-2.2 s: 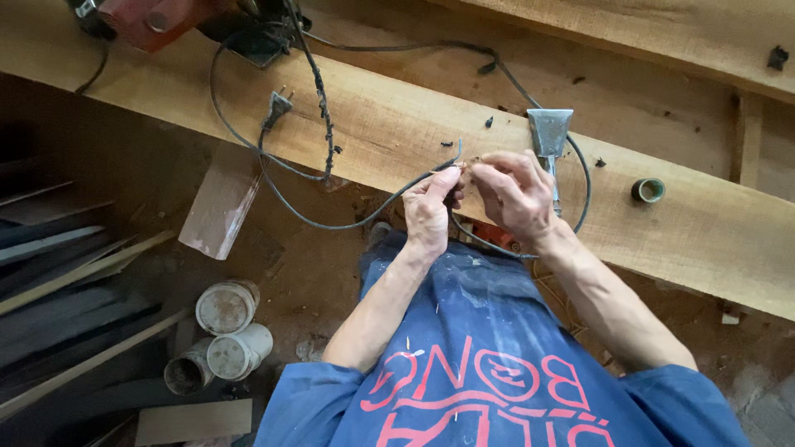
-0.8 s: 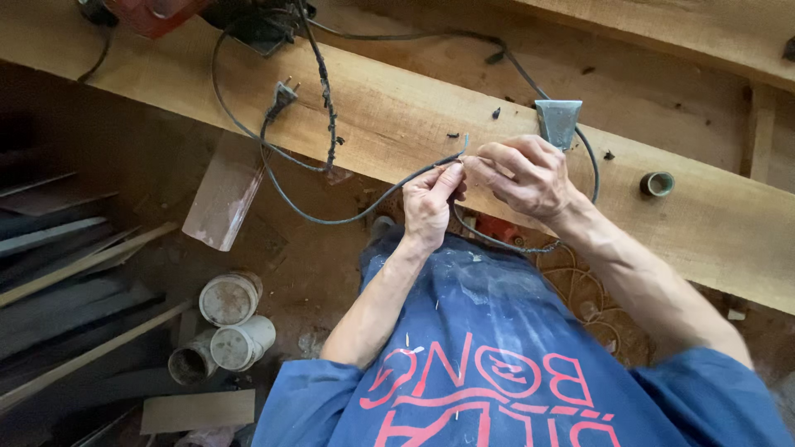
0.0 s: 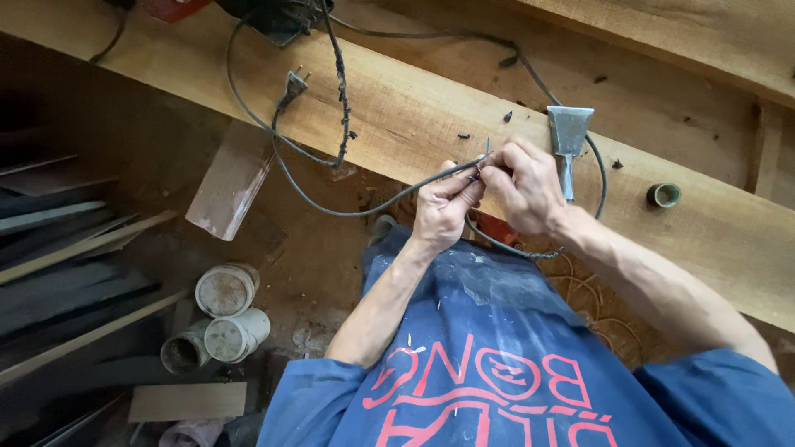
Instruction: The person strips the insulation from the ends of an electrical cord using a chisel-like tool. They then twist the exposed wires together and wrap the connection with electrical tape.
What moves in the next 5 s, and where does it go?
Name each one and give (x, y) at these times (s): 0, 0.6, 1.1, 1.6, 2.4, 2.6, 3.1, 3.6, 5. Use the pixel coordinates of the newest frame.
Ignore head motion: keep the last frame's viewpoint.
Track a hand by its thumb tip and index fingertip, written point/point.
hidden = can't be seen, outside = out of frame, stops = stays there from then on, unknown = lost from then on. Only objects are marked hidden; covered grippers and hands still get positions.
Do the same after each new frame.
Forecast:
short black cord with plug: (340, 214) (335, 213) (337, 212) (334, 213) (334, 213) (335, 214) (336, 216) (338, 218) (363, 204)
left hand: (482, 185)/(486, 165) (464, 165)/(475, 171) (463, 176)/(475, 167) (461, 171)/(473, 174) (468, 173)/(476, 160) (467, 174)/(476, 162) (475, 178)/(478, 164) (472, 182)/(473, 172) (467, 182)/(463, 179)
right hand: (486, 171)/(493, 169) (480, 172)/(486, 173) (483, 167)/(482, 179) (488, 178)/(477, 168) (492, 173)/(493, 164) (494, 172)/(507, 159) (483, 180)/(484, 166) (478, 169)/(476, 168) (475, 173)/(475, 182)

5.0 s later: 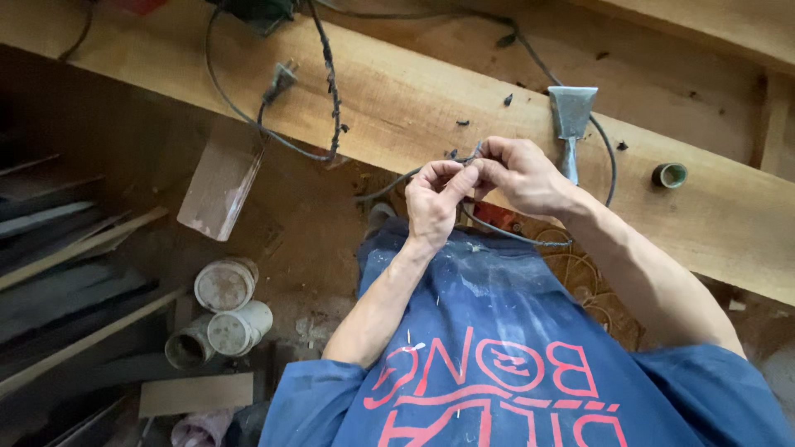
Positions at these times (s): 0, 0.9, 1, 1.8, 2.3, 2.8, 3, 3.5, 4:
short black cord with plug: (360, 199) (332, 208) (331, 209) (316, 209) (302, 214) (310, 212) (312, 203) (370, 199) (365, 209)
long black power cord of the saw: (609, 145) (607, 145) (605, 145) (603, 162) (603, 174) (609, 182) (605, 175) (626, 146) (615, 153)
roll of black electrical tape: (670, 175) (670, 175) (670, 175) (670, 175) (670, 175) (670, 175) (684, 189) (578, 161) (516, 156)
left hand: (466, 172)/(461, 169) (465, 170)/(452, 143) (467, 171)/(455, 144) (461, 169)/(457, 147) (467, 177)/(461, 153) (468, 164)/(455, 154) (451, 151)/(439, 142) (448, 140)/(456, 122) (475, 146)/(457, 133)
right hand: (474, 162)/(474, 171) (487, 179)/(480, 159) (487, 172)/(483, 160) (477, 173)/(483, 160) (484, 169)/(468, 180) (645, 200)/(647, 202) (640, 197)/(664, 191) (564, 172)/(555, 166) (515, 161)/(510, 162)

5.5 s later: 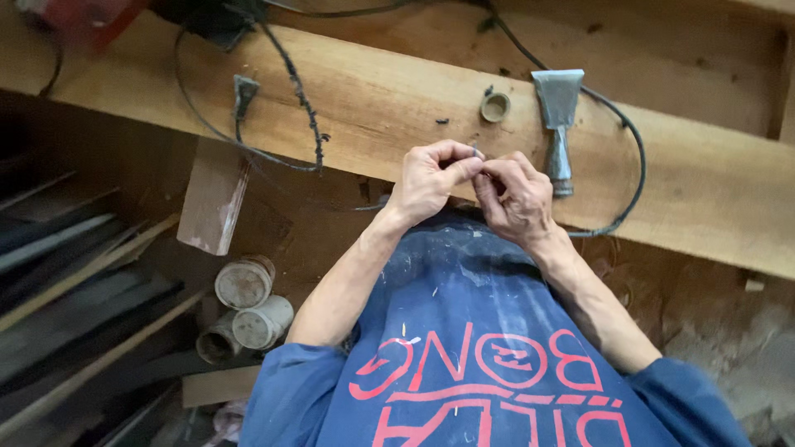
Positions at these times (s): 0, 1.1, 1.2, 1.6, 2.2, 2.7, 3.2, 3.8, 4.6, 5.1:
short black cord with plug: (354, 209) (263, 121) (266, 123) (270, 125) (413, 234) (283, 129) (289, 135) (307, 171) (266, 127) (422, 180)
long black power cord of the saw: (627, 122) (644, 139) (649, 142) (655, 145) (663, 152) (664, 146) (664, 139) (690, 114) (721, 117) (707, 119)
roll of black electrical tape: (494, 107) (494, 107) (494, 107) (494, 107) (494, 107) (494, 107) (494, 107) (494, 107) (494, 107) (512, 98)
left hand: (475, 160)/(479, 155) (483, 171)/(478, 166) (481, 174)/(476, 169) (485, 178)/(476, 171) (506, 170)/(499, 195) (500, 178)/(494, 193) (511, 172)/(503, 173) (521, 152)/(516, 160) (506, 144)/(497, 162) (510, 132)/(513, 136)
right hand: (477, 172)/(481, 166) (500, 178)/(499, 176) (500, 181)/(500, 177) (508, 180)/(511, 180) (522, 187)/(526, 183) (525, 183)/(530, 183) (528, 174)/(532, 173) (543, 161)/(542, 153) (524, 162)/(526, 158) (534, 121)/(531, 96)

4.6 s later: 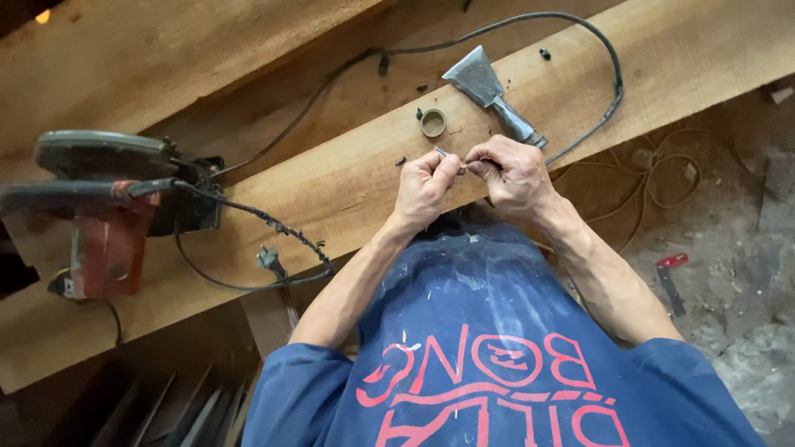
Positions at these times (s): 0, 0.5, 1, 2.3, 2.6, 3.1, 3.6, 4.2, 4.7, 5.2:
short black cord with plug: (276, 267) (412, 227) (279, 279) (279, 279) (279, 279) hidden hidden hidden hidden (395, 231)
long black power cord of the saw: (596, 32) (593, 35) (601, 36) (601, 36) (601, 36) (601, 36) (601, 36) (601, 36) (601, 36) (616, 110)
roll of black electrical tape: (432, 123) (440, 118) (461, 164) (455, 169) (451, 146) (481, 128) (482, 117) (481, 138) (498, 184) (513, 221)
left hand: (455, 159)/(459, 175) (451, 148)/(458, 147) (460, 182)/(457, 143) (446, 160)/(464, 144) (444, 141)/(455, 116) (464, 139)/(464, 119) (468, 129)/(465, 116) (451, 133)/(446, 127) (465, 151)/(463, 145) (458, 198)/(457, 195)
right hand: (475, 164)/(473, 161) (468, 125)/(449, 111) (476, 175)/(464, 170) (456, 168)/(462, 159) (463, 160)/(466, 139) (503, 123)/(482, 116) (499, 120)/(490, 111) (501, 134)/(487, 125) (492, 159)/(486, 165) (518, 206)/(513, 206)

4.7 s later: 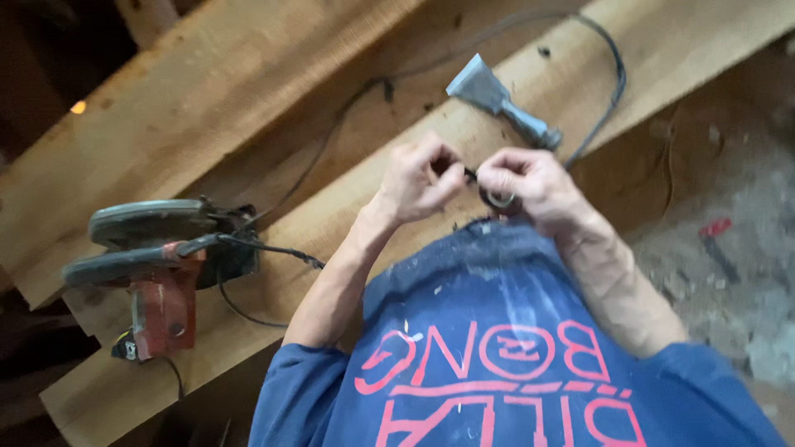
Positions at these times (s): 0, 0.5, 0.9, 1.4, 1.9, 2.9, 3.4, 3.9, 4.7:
short black cord with plug: hidden (411, 252) (432, 235) (443, 222) (446, 223) (322, 290) (362, 261) (371, 262) (373, 262)
long black power cord of the saw: (596, 27) (612, 96) (587, 93) (579, 84) (586, 80) (603, 65) outside outside outside
roll of black electrical tape: (498, 195) (523, 230) (481, 211) (473, 198) hidden hidden (515, 169) (530, 142) (517, 141)
left hand: (459, 167)/(455, 162) (466, 211)/(466, 208) (453, 177)/(467, 191) (460, 176)/(482, 191) (468, 188)/(479, 192) (481, 191)/(485, 145) (534, 179)/(531, 152) (529, 157)/(524, 150) (518, 164)/(514, 164)
right hand: (488, 170)/(485, 177) (527, 212)/(522, 213) (469, 214)/(480, 209) (469, 200)/(479, 193) (466, 204)/(471, 190) (491, 198)/(491, 180) (544, 160)/(543, 154) (555, 110)/(539, 116) (520, 128)/(514, 111)

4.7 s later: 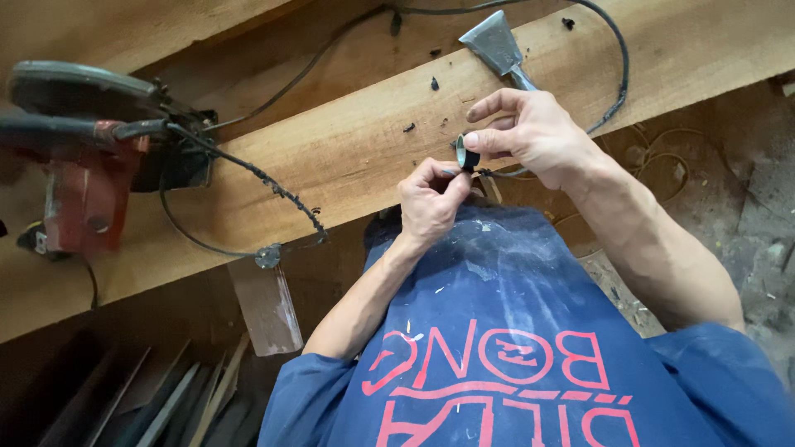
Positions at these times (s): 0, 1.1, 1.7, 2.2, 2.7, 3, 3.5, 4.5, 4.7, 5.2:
short black cord with plug: (298, 246) (275, 260) (292, 242) (312, 237) (302, 245) (303, 243) (302, 254) (334, 244) (333, 240) (294, 258)
long black power cord of the saw: (606, 17) (597, 105) (596, 85) (581, 43) (601, 48) (618, 63) (621, 60) (602, 38) (609, 42) (626, 86)
roll of black electrical tape: (467, 151) (425, 204) (436, 184) (442, 149) (451, 178) (460, 191) (441, 187) (469, 145) (471, 173) (451, 198)
left hand: (466, 173)/(463, 171) (441, 215)/(441, 203) (427, 196)/(419, 182) (424, 176)/(430, 170) (433, 158)/(441, 161) (444, 168)/(451, 168) (453, 183)/(453, 176) (452, 166)/(449, 167) (455, 167)/(451, 154) (453, 191)/(456, 167)
right hand: (472, 140)/(472, 118) (483, 232)/(485, 220) (428, 167)/(435, 146) (445, 150)/(459, 128) (445, 198)/(471, 170) (451, 205)/(472, 203) (488, 209)/(498, 200) (460, 147)/(485, 122) (457, 185)/(489, 162) (469, 221)/(480, 207)

